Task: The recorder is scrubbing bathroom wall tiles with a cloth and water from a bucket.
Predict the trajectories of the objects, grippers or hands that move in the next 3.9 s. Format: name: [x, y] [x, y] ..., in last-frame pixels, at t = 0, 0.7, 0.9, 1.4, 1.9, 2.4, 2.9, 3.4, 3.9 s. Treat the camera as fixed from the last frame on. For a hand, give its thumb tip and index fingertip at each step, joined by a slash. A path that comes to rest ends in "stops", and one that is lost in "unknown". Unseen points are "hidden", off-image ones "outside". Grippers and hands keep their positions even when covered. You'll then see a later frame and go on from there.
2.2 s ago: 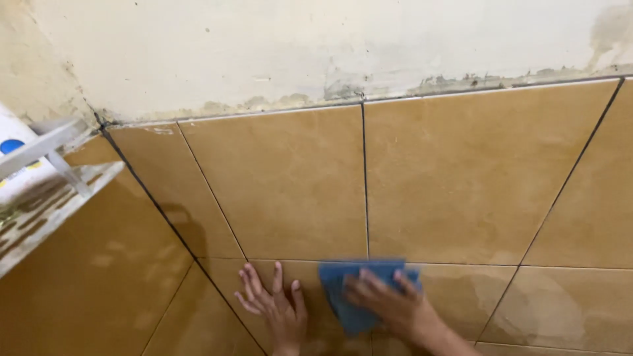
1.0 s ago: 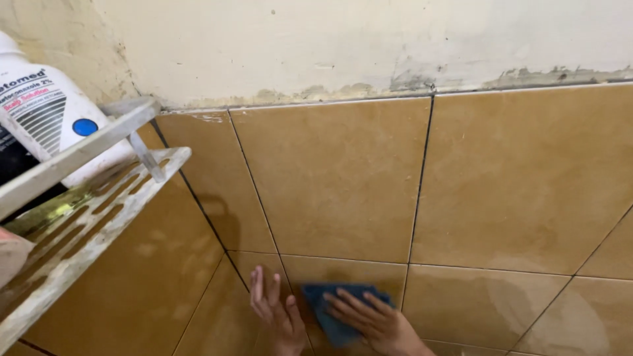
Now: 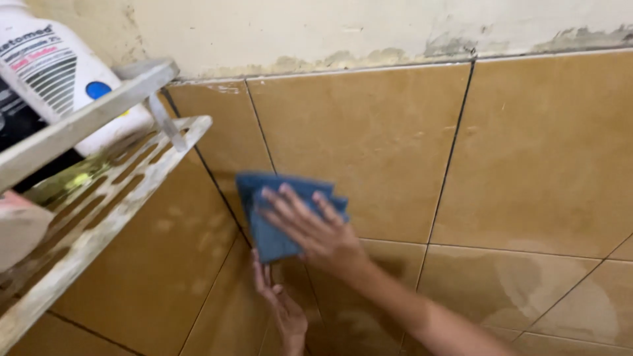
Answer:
blue cloth: [283, 212] [477, 284] outside [488, 275] [613, 299] outside [334, 260] outside outside
left hand: [275, 286]/[256, 260] [339, 282]/[330, 265] [365, 263]/[373, 249] [381, 259]/[386, 241] [379, 265]/[384, 245] [368, 262]/[379, 248] [320, 290]/[317, 286] [333, 256]/[326, 243] [333, 259]/[327, 241]
right hand: [289, 224]/[259, 206] [503, 300]/[459, 275] outside [460, 293]/[466, 264] [600, 322]/[600, 289] outside [342, 281]/[319, 259] [606, 267]/[625, 236] [612, 187]/outside

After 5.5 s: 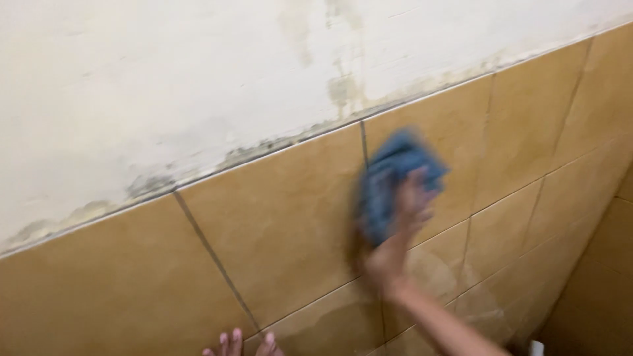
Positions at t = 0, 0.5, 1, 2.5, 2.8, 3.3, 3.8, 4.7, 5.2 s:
blue cloth: [396, 184] [396, 194] [551, 143] [540, 230] [566, 138] [498, 222] [562, 170] [560, 193] [414, 302]
right hand: [368, 219]/[405, 182] [389, 230]/[383, 197] [513, 169]/[553, 142] [554, 212]/[532, 222] [543, 155]/[561, 146] [484, 239]/[492, 211] [548, 178]/[547, 173] [550, 196]/[577, 190] [418, 306]/[428, 288]

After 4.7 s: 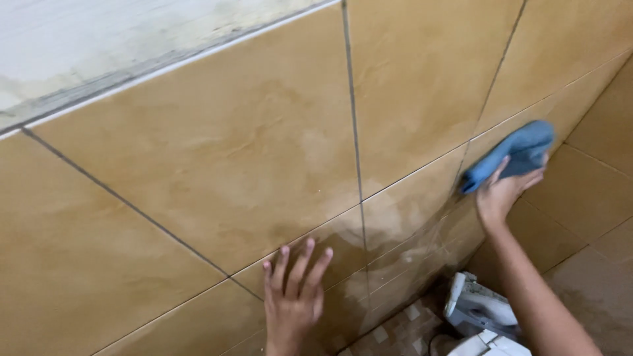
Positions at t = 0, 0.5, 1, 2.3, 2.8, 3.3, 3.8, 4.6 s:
blue cloth: [512, 155] [330, 273] [325, 325] [295, 333] [293, 345] [294, 350] [302, 339] [301, 352]
red handle of metal tap: hidden [257, 351] [257, 351] [246, 331] [242, 336] [239, 337] [235, 337] [234, 354]
left hand: [311, 273]/[325, 248] [249, 350]/[252, 331] [268, 353]/[256, 336] [275, 323]/[269, 337] [276, 325]/[270, 339] [275, 324]/[270, 341] [275, 325]/[272, 338] [271, 330]/[265, 327]
right hand: [500, 159]/[533, 151] [334, 277]/[346, 260] [332, 335]/[330, 315] [290, 321]/[286, 325] [289, 325]/[281, 327] [283, 331]/[280, 336] [278, 348]/[276, 342] [300, 337]/[301, 327]

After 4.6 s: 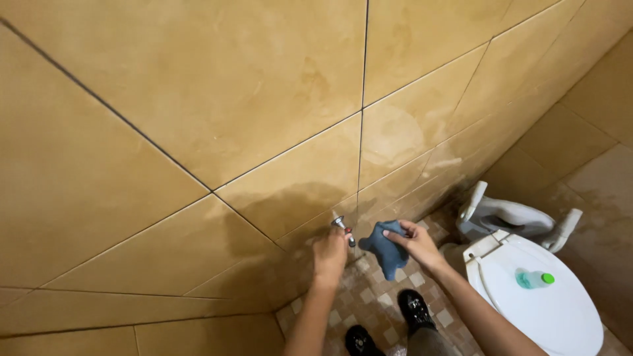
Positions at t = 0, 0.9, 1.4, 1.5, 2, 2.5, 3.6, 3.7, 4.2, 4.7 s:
blue cloth: [387, 247] [372, 240] [369, 235] [371, 237] [375, 267] [346, 294] [366, 278] [366, 274] [367, 275] [372, 276]
red handle of metal tap: [348, 232] [348, 232] [348, 232] [348, 232] [348, 232] [348, 232] [362, 233] [362, 231] [360, 234] hidden
left hand: [349, 234]/[341, 233] [403, 272]/[401, 265] [395, 271]/[386, 277] [395, 271]/[386, 276] [356, 278]/[342, 261] [318, 279]/[345, 273] [342, 262]/[359, 257] [342, 260]/[361, 254] [340, 255]/[357, 244] [341, 272]/[353, 253]
right hand: [386, 234]/[383, 228] [353, 225]/[350, 224] [364, 229]/[362, 226] [362, 227]/[359, 228] [381, 251]/[375, 245] [349, 308]/[337, 288] [371, 249]/[354, 242] [373, 248]/[354, 240] [374, 246]/[352, 245] [364, 248]/[356, 244]

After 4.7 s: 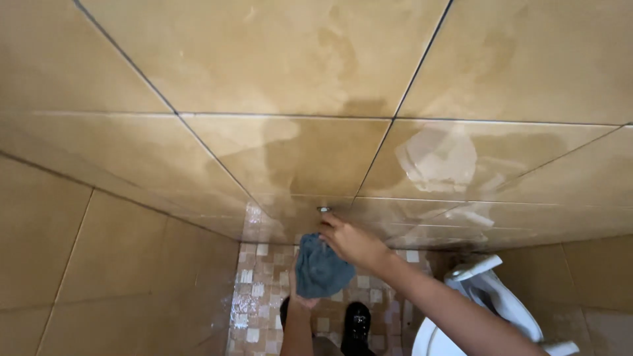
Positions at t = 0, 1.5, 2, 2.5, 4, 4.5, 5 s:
blue cloth: [322, 267] [89, 149] [4, 85] outside outside outside outside
left hand: [298, 245]/[320, 237] [144, 139]/[76, 113] [114, 127]/[79, 80] [15, 155]/outside [213, 52]/[199, 17] outside outside
right hand: [322, 240]/[319, 232] [293, 238]/[288, 226] unknown

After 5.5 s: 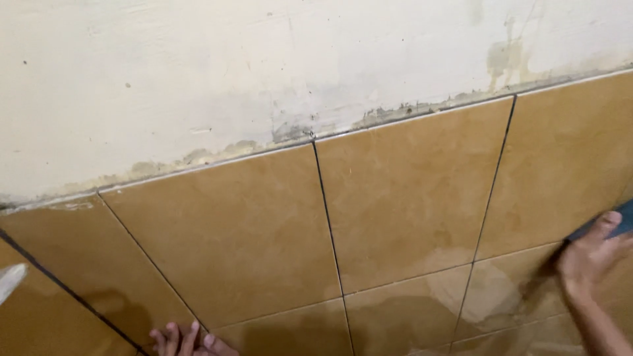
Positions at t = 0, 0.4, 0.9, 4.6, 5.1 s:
blue cloth: [611, 222] [314, 238] [464, 175] outside [589, 298]
right hand: [593, 215]/[626, 212] [313, 287]/[301, 251] [443, 225]/[437, 188] outside outside

